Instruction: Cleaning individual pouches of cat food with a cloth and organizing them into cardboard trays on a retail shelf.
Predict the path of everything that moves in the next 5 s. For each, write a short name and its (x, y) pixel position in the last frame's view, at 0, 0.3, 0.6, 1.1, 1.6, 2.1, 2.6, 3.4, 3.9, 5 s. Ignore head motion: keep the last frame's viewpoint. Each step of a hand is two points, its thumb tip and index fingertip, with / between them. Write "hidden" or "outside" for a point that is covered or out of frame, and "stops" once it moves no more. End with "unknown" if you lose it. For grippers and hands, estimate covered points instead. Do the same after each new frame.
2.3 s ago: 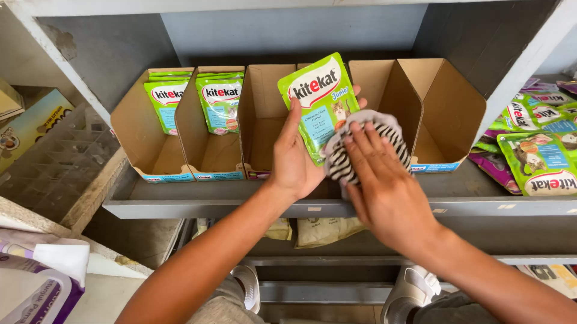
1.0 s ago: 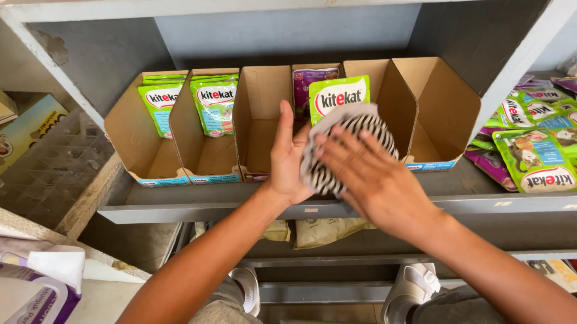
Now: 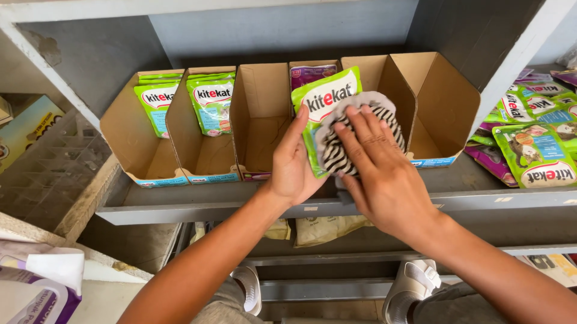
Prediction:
black-and-white striped cloth: (359, 140) (355, 137) (357, 139) (337, 175) (353, 156) (346, 162) (345, 165) (362, 141) (362, 130) (348, 143)
green Kitekat Junior pouch: (330, 117) (331, 115) (333, 114) (319, 109) (307, 106) (310, 107) (310, 105) (307, 111) (337, 133) (340, 123)
left hand: (304, 111)/(344, 100) (294, 107)/(337, 98) (304, 108)/(342, 97) (288, 103)/(337, 84) (276, 98)/(331, 77) (278, 101)/(329, 79) (278, 101)/(330, 78) (269, 102)/(318, 78) (283, 121)/(350, 107) (279, 124)/(343, 115)
right hand: (341, 175)/(340, 124) (331, 177)/(330, 125) (338, 174)/(340, 123) (320, 220)/(310, 171) (334, 192)/(337, 141) (336, 196)/(329, 151) (327, 204)/(326, 152) (364, 159)/(365, 113) (337, 168)/(342, 117) (334, 177)/(334, 121)

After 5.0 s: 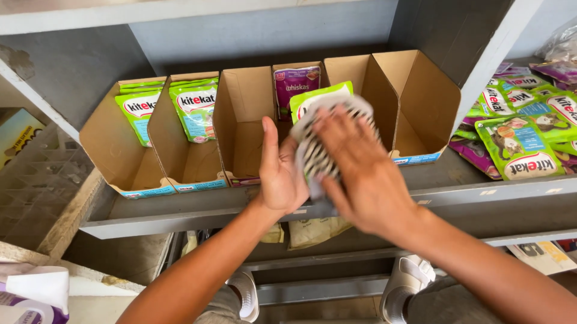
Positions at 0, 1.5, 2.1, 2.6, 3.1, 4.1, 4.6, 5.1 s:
black-and-white striped cloth: (332, 144) (326, 161) (335, 150) (332, 139) (335, 147) (409, 104) (332, 149) (342, 132)
green Kitekat Junior pouch: (325, 124) (313, 121) (284, 114) (300, 116) (330, 126) (307, 130) (328, 126) (326, 138)
left hand: (263, 127)/(327, 116) (278, 116)/(327, 101) (256, 107)/(304, 87) (275, 111)/(312, 101) (274, 125)/(339, 110) (286, 109)/(323, 96) (270, 124)/(334, 117) (273, 125)/(342, 116)
right hand: (320, 178)/(317, 122) (313, 205)/(300, 157) (322, 194)/(304, 148) (325, 177)/(317, 132) (329, 168)/(325, 116) (422, 98)/(405, 110) (318, 196)/(314, 134) (329, 169)/(326, 111)

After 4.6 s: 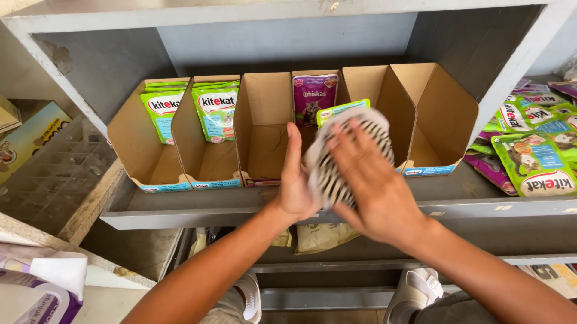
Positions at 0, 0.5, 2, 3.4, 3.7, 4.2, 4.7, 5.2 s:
black-and-white striped cloth: (348, 157) (358, 142) (345, 151) (340, 168) (343, 164) (344, 151) (333, 179) (347, 159)
green Kitekat Junior pouch: (344, 135) (342, 147) (345, 142) (323, 127) (321, 124) (327, 125) (323, 126) (295, 121)
left hand: (287, 131)/(351, 126) (291, 132)/(359, 126) (290, 128)/(350, 117) (277, 123)/(336, 103) (285, 122)/(337, 104) (281, 120)/(344, 111) (282, 118)/(336, 98) (271, 113)/(316, 89)
right hand: (332, 204)/(331, 142) (343, 178)/(344, 121) (343, 195)/(327, 139) (332, 210)/(328, 152) (336, 205)/(329, 144) (343, 191)/(330, 134) (329, 227)/(307, 174) (340, 196)/(331, 144)

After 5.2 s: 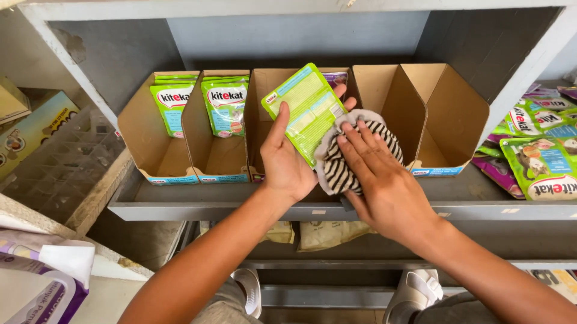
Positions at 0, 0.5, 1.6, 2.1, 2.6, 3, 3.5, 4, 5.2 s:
black-and-white striped cloth: (357, 153) (338, 175) (424, 182) (431, 152) (373, 161) (385, 177) (372, 183) (377, 171) (286, 177)
green Kitekat Junior pouch: (307, 113) (312, 115) (410, 144) (393, 158) (375, 129) (384, 97) (363, 112) (248, 53) (243, 110)
left hand: (283, 104)/(329, 82) (283, 106)/(328, 82) (366, 128)/(445, 138) (347, 125)/(440, 123) (312, 118)/(389, 118) (343, 111)/(343, 47) (329, 105)/(360, 16) (192, 38)/(190, 36) (229, 74)/(225, 74)
right hand: (349, 190)/(342, 138) (338, 217)/(318, 164) (402, 225)/(389, 164) (421, 189)/(428, 124) (347, 208)/(340, 147) (367, 159)/(365, 145) (365, 161)/(363, 125) (375, 171)/(373, 173) (259, 188)/(251, 161)

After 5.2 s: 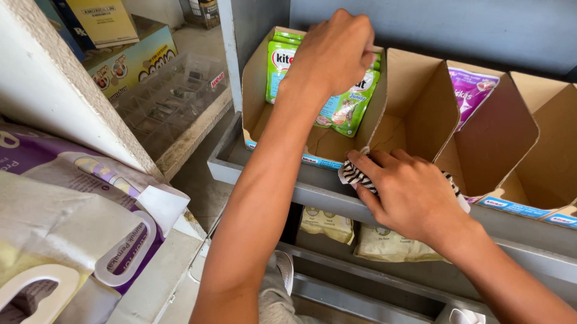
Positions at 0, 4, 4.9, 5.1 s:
black-and-white striped cloth: (397, 180) outside (532, 166) (569, 149)
green Kitekat pouch: hidden outside (545, 135) (540, 145)
left hand: (361, 56)/(355, 56) outside (463, 121)/(545, 136) (467, 119)/(556, 125)
right hand: (362, 183)/(359, 153) outside (474, 204)/(505, 146) (513, 184)/(563, 124)

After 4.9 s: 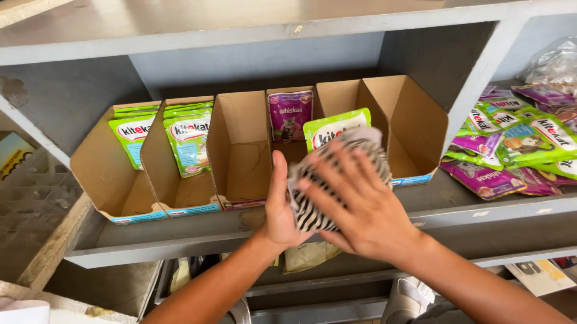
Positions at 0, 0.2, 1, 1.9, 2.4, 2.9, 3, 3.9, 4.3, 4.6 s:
black-and-white striped cloth: (338, 178) (355, 157) (354, 170) (369, 167) (352, 169) (344, 182) (348, 170) (344, 175) (355, 165) (350, 175)
green Kitekat pouch: (340, 148) (337, 159) (349, 155) (348, 164) (347, 165) (346, 154) (345, 156) (342, 155) (336, 167) (339, 160)
left hand: (274, 157)/(339, 150) (275, 155)/(340, 140) (304, 157)/(350, 148) (298, 163)/(356, 146) (296, 165)/(351, 147) (291, 164)/(345, 151) (289, 163)/(346, 146) (284, 162)/(339, 150) (281, 162)/(346, 145) (283, 162)/(344, 146)
right hand: (315, 224)/(308, 171) (336, 196)/(339, 141) (342, 209)/(332, 159) (347, 215)/(348, 159) (341, 210)/(336, 155) (335, 222)/(326, 167) (340, 212)/(334, 156) (336, 216)/(327, 161) (349, 201)/(346, 149) (344, 209)/(336, 155)

